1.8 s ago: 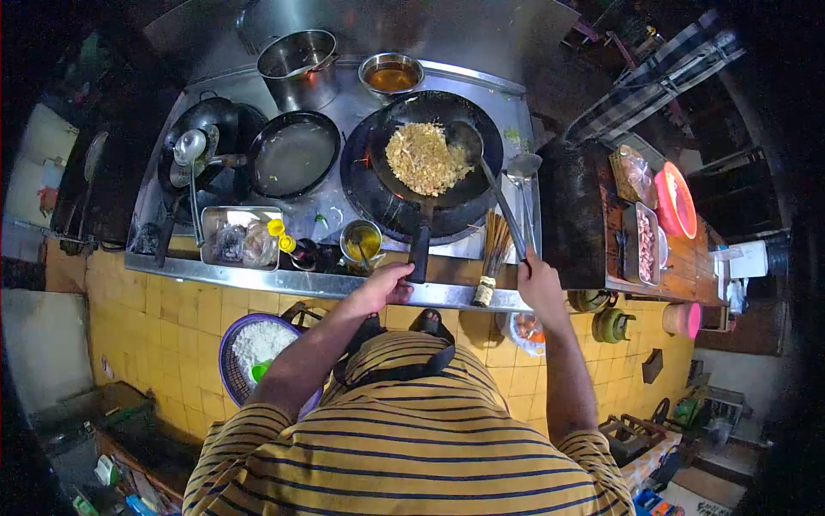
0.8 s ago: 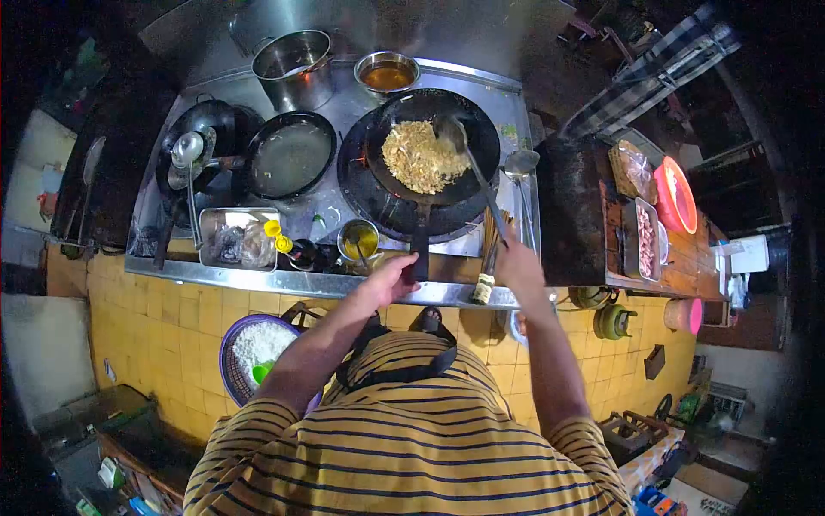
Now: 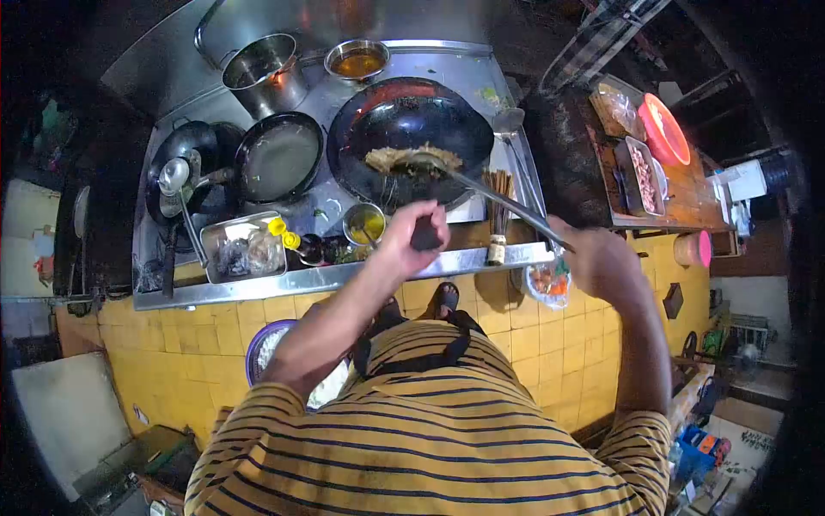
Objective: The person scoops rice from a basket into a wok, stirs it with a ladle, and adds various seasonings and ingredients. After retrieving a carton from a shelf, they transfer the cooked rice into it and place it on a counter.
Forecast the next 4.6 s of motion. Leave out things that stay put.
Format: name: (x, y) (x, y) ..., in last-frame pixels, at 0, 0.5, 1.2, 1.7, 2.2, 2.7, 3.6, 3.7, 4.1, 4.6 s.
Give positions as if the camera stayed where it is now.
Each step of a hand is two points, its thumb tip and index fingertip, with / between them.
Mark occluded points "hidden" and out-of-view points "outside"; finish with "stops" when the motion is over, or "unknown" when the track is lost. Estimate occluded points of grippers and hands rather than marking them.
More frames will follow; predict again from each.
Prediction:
black wok: (412, 144) (407, 153) (407, 132) (409, 134) (414, 161) (407, 163) (412, 147) (415, 150) (431, 137) (483, 145)
long metal ladle: (490, 196) (473, 190) (478, 148) (445, 145) (488, 177) (478, 229) (472, 196) (474, 184) (466, 180) (472, 187)
fried rice: (410, 160) (409, 153) (400, 134) (406, 132) (415, 167) (407, 166) (416, 161) (419, 131) (429, 138) (475, 154)
left hand: (433, 205)/(438, 209) (435, 212)/(430, 224) (433, 213)/(436, 218) (423, 204)/(430, 215) (425, 291)/(426, 294) (426, 264)/(422, 275) (434, 229)/(431, 237) (427, 290)/(427, 298) (436, 223)/(434, 225) (470, 289)/(468, 295)
right hand: (572, 255)/(557, 220) (545, 253)/(536, 222) (530, 182)/(521, 183) (478, 194)/(477, 170) (577, 246)/(563, 209) (549, 306)/(540, 262) (537, 274)/(524, 232) (530, 267)/(526, 228) (492, 257)/(492, 229) (552, 344)/(545, 339)

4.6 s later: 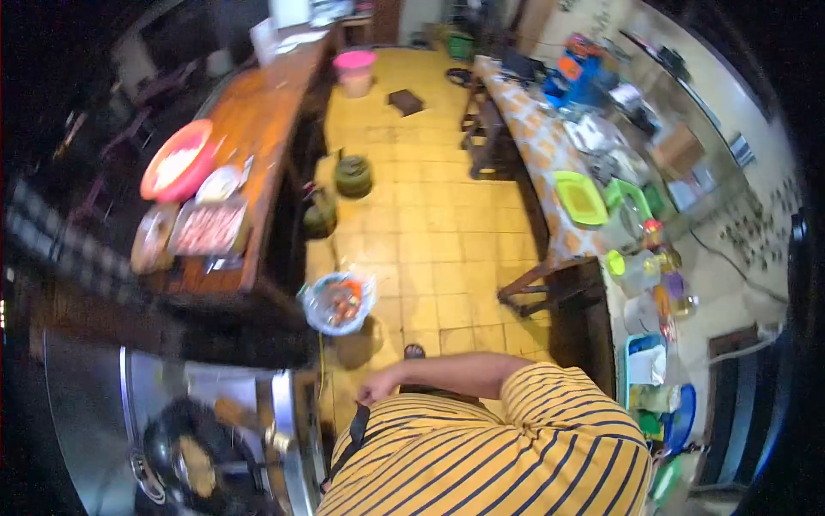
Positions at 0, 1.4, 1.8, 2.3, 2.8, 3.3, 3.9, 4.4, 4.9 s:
brown paper carton: hidden (695, 147) (698, 147) (714, 162) (600, 77) (396, 49) (491, 60) (540, 77) (525, 75)
brown paper carton: hidden (697, 146) (699, 143) (714, 155) (593, 67) (396, 37) (505, 49) (653, 94) (693, 136)
left hand: (310, 469)/(317, 467) (418, 132)/(418, 142) (448, 124)/(446, 128) (445, 122)/(442, 129) (385, 106)/(382, 111) (393, 39)/(373, 42) (486, 50)/(487, 60) (531, 63)/(541, 77) (517, 60)/(527, 73)
right hand: (365, 408)/(363, 407) (703, 152)/(706, 159) (706, 156)/(709, 163) (722, 168)/(718, 171) (607, 78)/(608, 75) (402, 44)/(404, 44) (511, 67)/(516, 68) (664, 127)/(666, 127) (708, 160)/(712, 167)

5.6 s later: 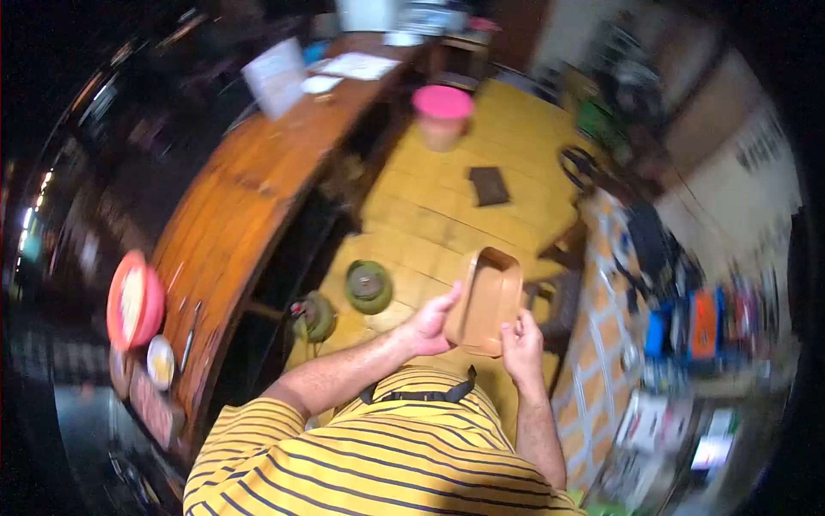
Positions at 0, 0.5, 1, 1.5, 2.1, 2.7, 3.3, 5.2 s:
black wok: hidden (147, 483) (147, 483) (147, 483) (147, 483) (147, 483) (152, 485) (152, 515)
long metal ladle: hidden hidden (168, 512) (168, 512) (168, 512) (161, 509) outside outside
brown paper carton: (487, 302) (288, 234) (238, 224) stops
fried rice: hidden hidden (153, 489) (153, 489) (153, 489) (153, 489) (152, 489) outside
left hand: (455, 282)/(483, 287) (177, 357)/(178, 347) (235, 503)/(200, 476) unknown
right hand: (508, 327)/(512, 309) (306, 224)/(311, 224) (282, 245)/(287, 241) (339, 403)/(344, 399) outside outside/(175, 511) outside outside

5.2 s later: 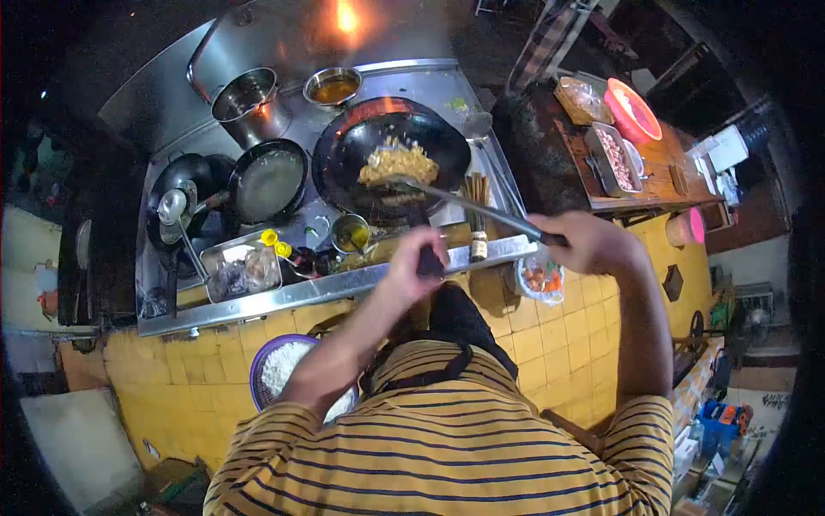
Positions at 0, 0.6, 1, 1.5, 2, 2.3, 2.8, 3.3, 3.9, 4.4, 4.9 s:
black wok: (393, 157) (400, 153) (397, 152) (528, 168) (668, 242) (691, 257) (707, 228) (692, 220) (690, 202) (689, 197) (683, 192)
long metal ladle: (464, 204) (460, 184) (451, 203) (572, 238) (696, 314) (708, 311) (725, 256) (712, 250) (707, 223) (704, 226) (700, 225)
fried rice: (397, 164) (399, 152) (398, 154) (541, 176) (677, 255) (700, 263) (719, 229) (707, 232) (703, 216) stops
left hand: (435, 236)/(430, 243) (438, 255)/(439, 260) (416, 222)/(416, 222) (544, 333)/(538, 319) (666, 312)/(665, 311) (692, 291)/(690, 290) (716, 269)/(713, 267) (707, 296)/(705, 290) (711, 278)/(708, 272) (711, 267)/(711, 264) (706, 263)/(706, 260)
right hand: (553, 251)/(531, 223) (524, 251)/(515, 222) (489, 287)/(492, 257) (577, 326)/(582, 316) (667, 370)/(670, 367) (684, 353)/(685, 354) (712, 302)/(716, 295) (708, 287)/(710, 277) (707, 259)/(708, 250) (707, 254)/(707, 244) (704, 254)/(705, 243)

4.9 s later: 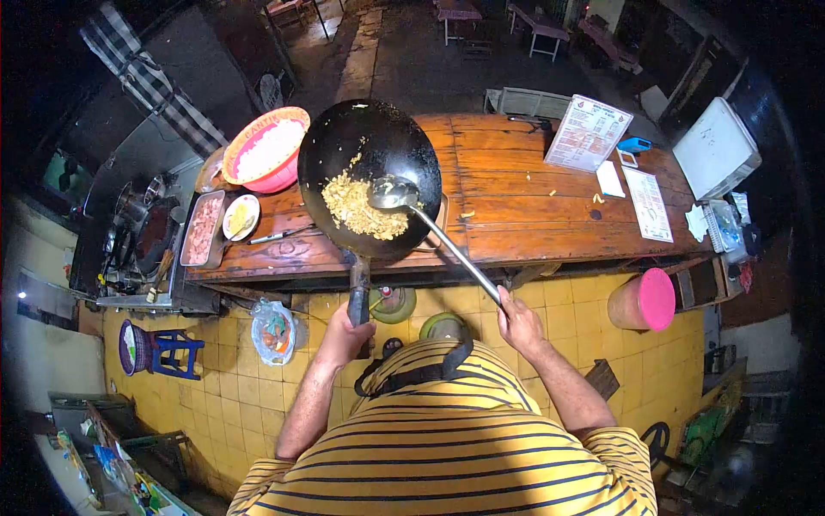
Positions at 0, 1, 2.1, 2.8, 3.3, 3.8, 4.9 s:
black wok: (370, 179) (377, 173) (388, 165) (398, 165) (389, 169) (386, 174) (369, 180)
long metal ladle: (445, 240) (467, 242) (486, 251) (488, 260) (485, 236) (465, 221) (464, 233)
fried rice: (365, 206) (381, 200) (385, 201) (451, 237) stops
left hand: (371, 324)/(365, 315) (383, 321)/(375, 313) (381, 320)/(369, 307) (399, 324)/(386, 309) (392, 333)/(379, 323) (389, 334)/(378, 324) (385, 344)/(375, 336)
right hand: (501, 313)/(502, 286) (530, 313)/(530, 288) (545, 320)/(543, 296) (550, 326)/(548, 303) (539, 313)/(540, 288) (518, 306)/(519, 278) (524, 309)/(523, 282)

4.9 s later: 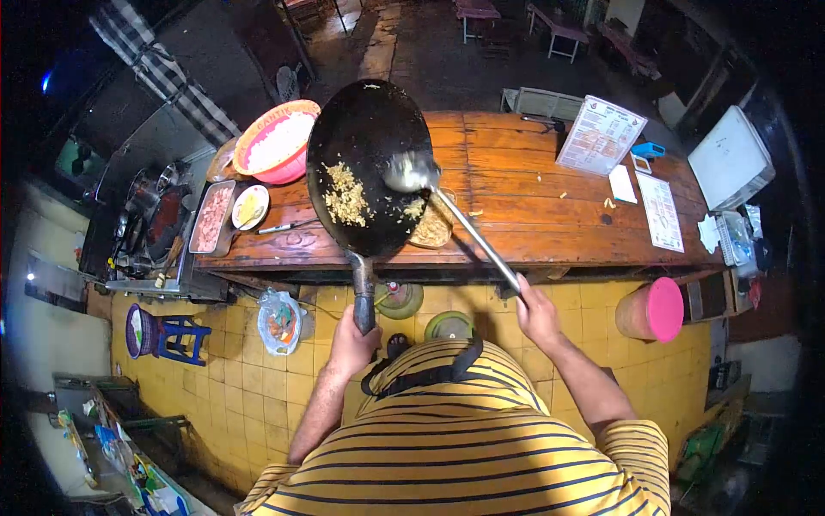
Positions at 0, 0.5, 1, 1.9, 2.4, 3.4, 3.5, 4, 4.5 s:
black wok: (370, 168) (388, 160) (401, 158) (386, 160) (393, 158) (387, 158) (387, 158) (394, 155) (409, 152)
long metal ladle: (464, 223) (475, 238) (447, 209) (469, 249) (467, 254) (455, 259) (464, 254) (466, 248) (471, 252)
left hand: (379, 329)/(369, 321) (381, 323)/(368, 307) (381, 324)/(370, 310) (384, 321)/(376, 307) (387, 317)/(382, 301) (386, 314)/(379, 301) (386, 315)/(377, 302) (387, 316)/(378, 302) (395, 314)/(383, 298)
right hand: (521, 302)/(521, 275) (533, 321)/(533, 294) (484, 306)/(491, 276) (526, 321)/(523, 296) (525, 323)/(523, 299) (515, 329)/(514, 304) (525, 325)/(523, 300) (524, 322)/(521, 298) (523, 330)/(523, 305)

